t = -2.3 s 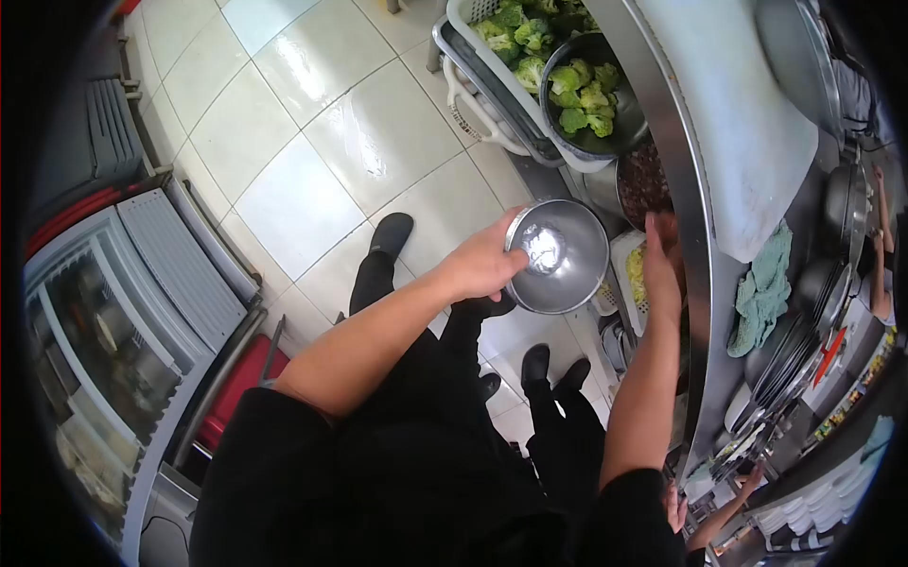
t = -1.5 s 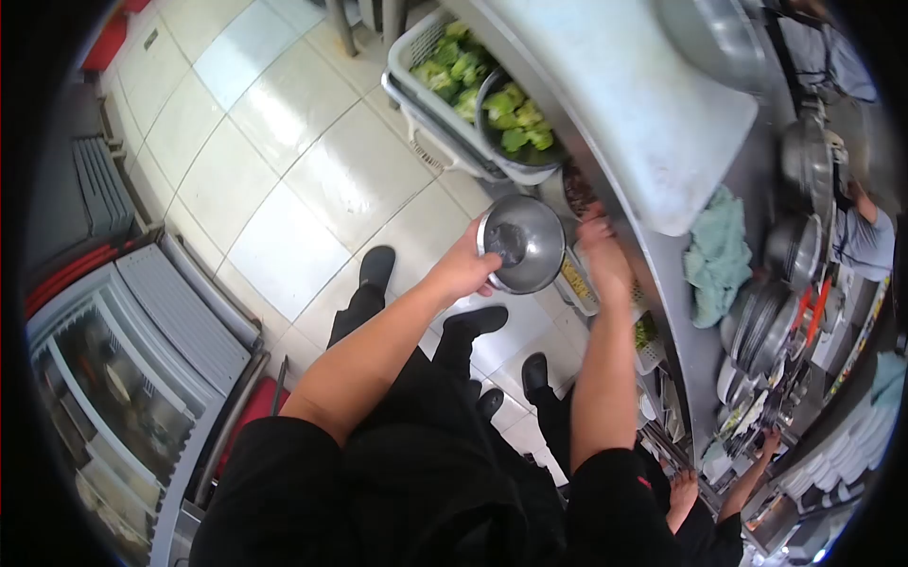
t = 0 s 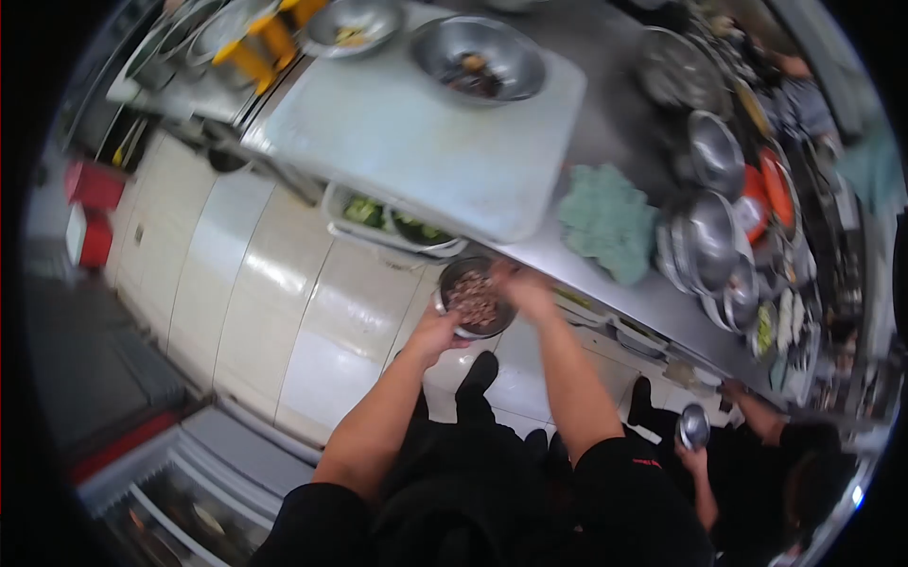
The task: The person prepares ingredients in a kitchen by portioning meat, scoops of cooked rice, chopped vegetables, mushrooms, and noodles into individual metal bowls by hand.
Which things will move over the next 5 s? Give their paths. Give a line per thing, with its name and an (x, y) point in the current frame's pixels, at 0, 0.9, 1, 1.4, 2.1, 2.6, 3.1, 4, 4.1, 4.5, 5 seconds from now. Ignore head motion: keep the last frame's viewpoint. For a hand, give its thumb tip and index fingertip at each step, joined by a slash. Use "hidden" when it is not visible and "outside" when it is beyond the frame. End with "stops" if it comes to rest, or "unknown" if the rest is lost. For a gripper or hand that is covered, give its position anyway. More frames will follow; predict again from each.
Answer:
small steel bowl for diced meat: (475, 296) (733, 378) (741, 368) hidden hidden hidden hidden hidden hidden hidden hidden
handful of diced pink meat: (474, 299) (730, 379) (738, 368) hidden hidden hidden hidden hidden hidden hidden hidden
steel bowl of chopped lettuce: (763, 329) (760, 324) (768, 324) (763, 318) (774, 315) (783, 313) stops
wide shiny steel mixing bowl: (478, 61) (478, 61) (478, 61) (478, 61) (399, 66) (116, 139) (143, 24) (131, 42) (132, 41) (155, 18) outside
few dark mushrooms: (474, 75) (474, 75) (474, 75) (474, 75) (410, 78) (121, 143) (143, 33) (139, 42) (141, 41) (163, 18) outside
handful of bell pepper pieces: hidden hidden hidden hidden hidden hidden outside (134, 56) (135, 54) (154, 30) outside
left hand: (461, 312)/(454, 294) (730, 383)/(723, 361) (738, 374)/(731, 356) (768, 344)/(757, 332) (331, 77)/(353, 92) (99, 177)/(111, 170) (119, 54)/(132, 45) (109, 71)/(121, 63) (111, 68)/(123, 59) (131, 38)/(143, 32) outside
right hand: (496, 280)/(500, 267) (765, 344)/(753, 345) (775, 347)/(765, 347) (774, 348)/(764, 354) outside outside outside outside (245, 4)/(251, 2) (247, 8)/(252, 7) (237, 8)/(246, 7)

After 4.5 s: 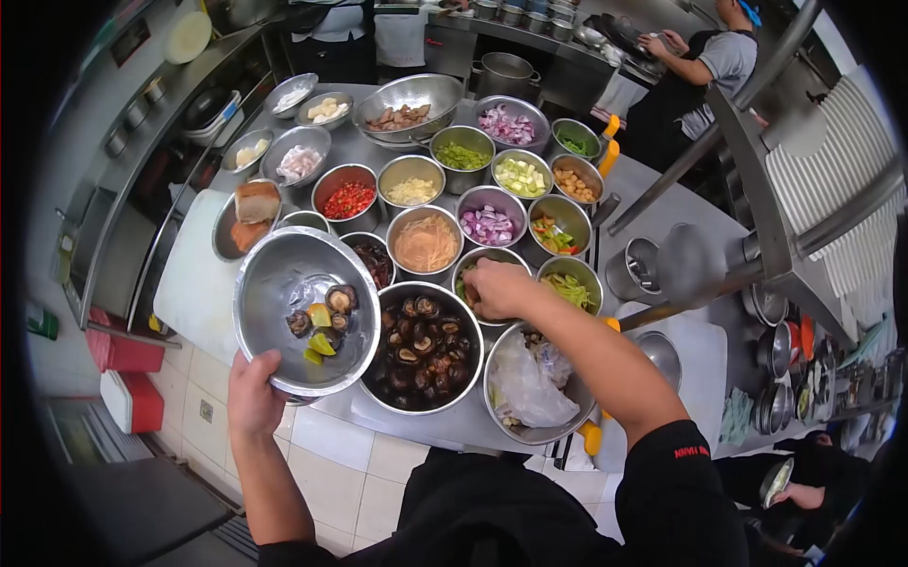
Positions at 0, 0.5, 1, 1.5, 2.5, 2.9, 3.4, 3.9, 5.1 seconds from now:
wide shiny steel mixing bowl: (306, 312) (406, 227) (517, 257) (781, 425) (798, 428) (222, 331) (182, 320) (215, 290) (710, 402)
few dark mushrooms: (325, 312) (454, 242) (591, 308) (784, 434) hidden hidden hidden hidden hidden
handful of bell pepper pieces: (318, 336) (421, 260) (548, 312) (785, 441) hidden hidden hidden hidden hidden
perforated steel colander: (407, 109) (407, 109) (407, 109) (407, 109) (407, 109) (407, 109) (407, 109) (407, 109) (424, 76)
browned meat slices: (399, 118) (399, 118) (399, 118) (399, 118) (399, 118) (399, 118) (399, 118) (399, 118) (405, 86)
left hand: (269, 352)/(277, 326) (358, 256)/(370, 235) (511, 288)/(519, 254) (791, 432)/(791, 416) (797, 423)/(827, 405) (227, 406)/(199, 380) (173, 357)/(167, 340) (192, 324)/(188, 299) (362, 73)/(362, 82)
right hand: (479, 303)/(478, 295) (465, 302)/(467, 294) (557, 326)/(552, 307) (799, 472)/(811, 466) (785, 452)/(792, 445) (541, 329)/(532, 308) (488, 285)/(489, 280) (518, 207)/(520, 190) (721, 419)/(738, 419)

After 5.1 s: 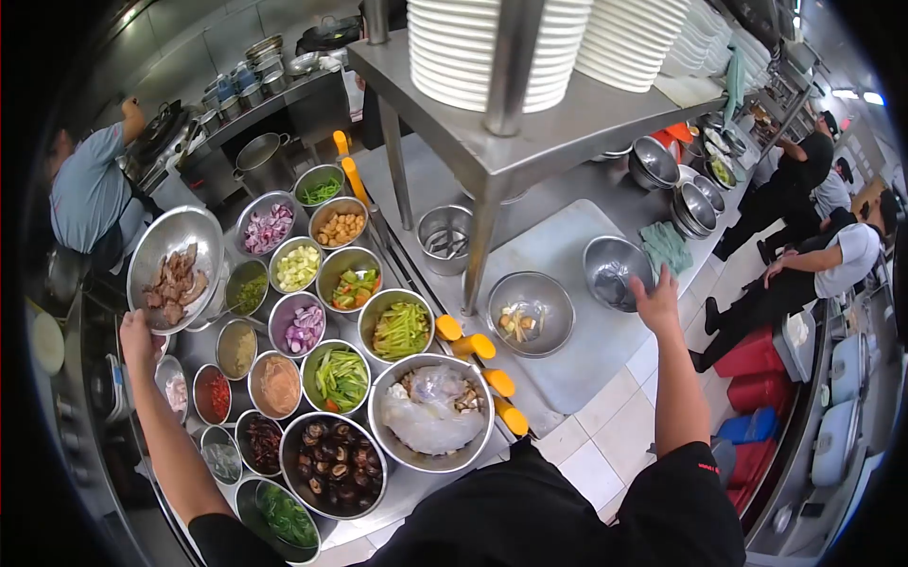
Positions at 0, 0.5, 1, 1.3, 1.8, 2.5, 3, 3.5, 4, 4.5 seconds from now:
small steel bowl with ginger and garlic: (529, 313) (529, 313) (564, 301) (560, 307) (548, 285) (532, 284) stops
perforated steel colander: (176, 269) (494, 361) (570, 332) (617, 266) (542, 332) (192, 286) (325, 188) hidden hidden hidden
browned meat slices: (175, 285) (456, 361) (511, 342) (593, 290) (544, 293) (526, 290) (526, 290) (526, 290) (526, 290) hidden
empty steel bowl: (492, 177) (492, 177) (492, 177) (492, 177) (492, 177) (556, 170) (602, 167) (652, 180) (658, 174) (643, 170)
left hand: (144, 309)/(149, 314) (382, 410)/(377, 396) (494, 393)/(479, 403) (582, 329)/(584, 332) (453, 465)/(440, 465) (163, 327)/(171, 332) (442, 340)/(423, 309) (656, 179)/(653, 152) (671, 190)/(673, 153) (669, 188)/(652, 169)
right hand: (639, 282)/(657, 266) (574, 341)/(578, 308) (572, 343)/(574, 318) (589, 341)/(594, 316) (576, 321)/(583, 300) (535, 194)/(539, 179) (622, 172)/(616, 174) (676, 257)/(675, 239) (663, 254)/(663, 235) (671, 266)/(667, 250)

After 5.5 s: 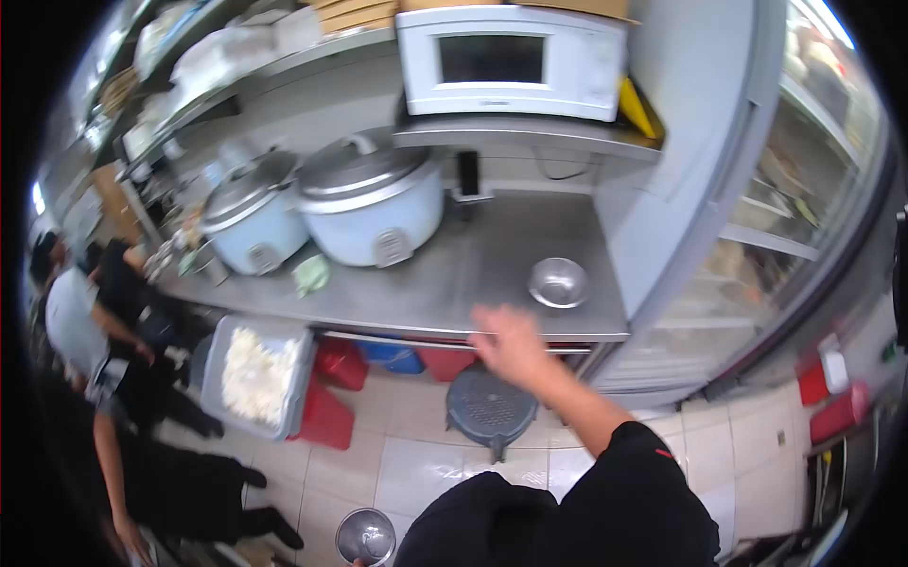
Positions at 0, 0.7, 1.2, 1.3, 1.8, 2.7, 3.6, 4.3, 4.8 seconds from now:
empty steel bowl: (366, 537) (432, 385) (554, 395) (613, 397) (648, 383) (655, 390) (637, 383) (687, 397) (678, 454)
glass refrigerator door: (766, 213) (780, 230) (820, 275) (844, 324) (842, 389) (873, 291) stops
left hand: (362, 551)/(362, 544) (405, 409)/(409, 398) (520, 420)/(520, 415) (581, 418)/(577, 414) (617, 395)/(614, 399) (625, 398)/(623, 398) (609, 392)/(604, 396) (660, 394)/(656, 398) (669, 445)/(662, 445)
right hand: (480, 342)/(481, 321) (721, 200)/(724, 186) (800, 315)/(821, 295) (844, 385)/(886, 342) unknown

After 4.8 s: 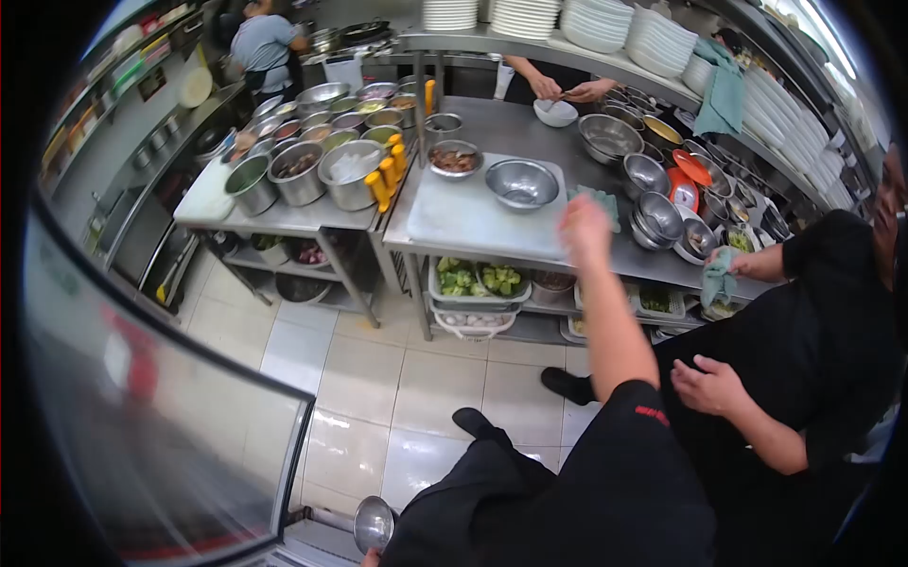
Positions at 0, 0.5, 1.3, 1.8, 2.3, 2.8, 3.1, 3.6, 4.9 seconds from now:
empty steel bowl: (375, 526) (354, 475) outside outside outside outside outside hidden (320, 334)
handful of pale green vegetable pieces: hidden hidden hidden hidden hidden hidden hidden (102, 285) (452, 166)
left hand: (375, 531)/(382, 532) (360, 501)/(359, 497) outside outside outside outside outside (269, 547)/(275, 547) (302, 363)/(293, 339)
right hand: (579, 201)/(567, 214) (441, 223)/(439, 218) unknown

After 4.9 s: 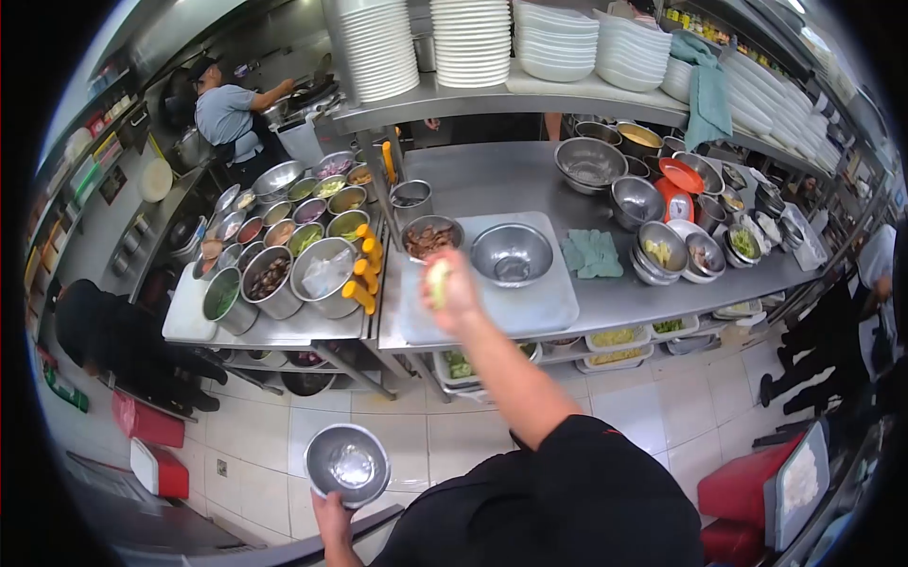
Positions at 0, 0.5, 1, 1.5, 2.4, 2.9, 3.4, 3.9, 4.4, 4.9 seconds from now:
wide shiny steel mixing bowl: (511, 255) (511, 255) (511, 255) (511, 255) (511, 255) (511, 255) (616, 190) hidden hidden hidden
empty steel bowl: (348, 465) (461, 420) (536, 422) (601, 305) (599, 275) (599, 275) (599, 275) hidden hidden hidden
dull steel mixing bowl: (661, 248) (661, 248) (661, 248) (661, 248) (665, 226) (429, 336) (356, 357) (228, 323) (185, 281) (220, 237)
handful of yellow chunks: (657, 252) (657, 252) (657, 252) (657, 252) (656, 228) (419, 328) (360, 349) (241, 341) (194, 291) (228, 250)
handful of pale green vegetable pieces: (437, 282) (564, 252) (651, 232) (703, 220) (712, 210) (684, 236) (656, 260) hidden hidden hidden
left hand: (338, 495)/(321, 471) (456, 457)/(436, 443) (531, 452)/(516, 439) (600, 328)/(577, 318) (642, 221)/(634, 214) (410, 364)/(409, 362) (332, 380)/(329, 375) (227, 349)/(223, 340) (178, 300)/(180, 292) (207, 247)/(214, 241)
right hand: (447, 248)/(430, 261) (598, 172)/(596, 184) (690, 197)/(687, 213) (698, 204)/(698, 218) (714, 194)/(705, 209) (598, 238)/(595, 221) (642, 224)/(643, 213) (375, 224)/(369, 216) (244, 265)/(243, 262) (231, 216)/(229, 216)

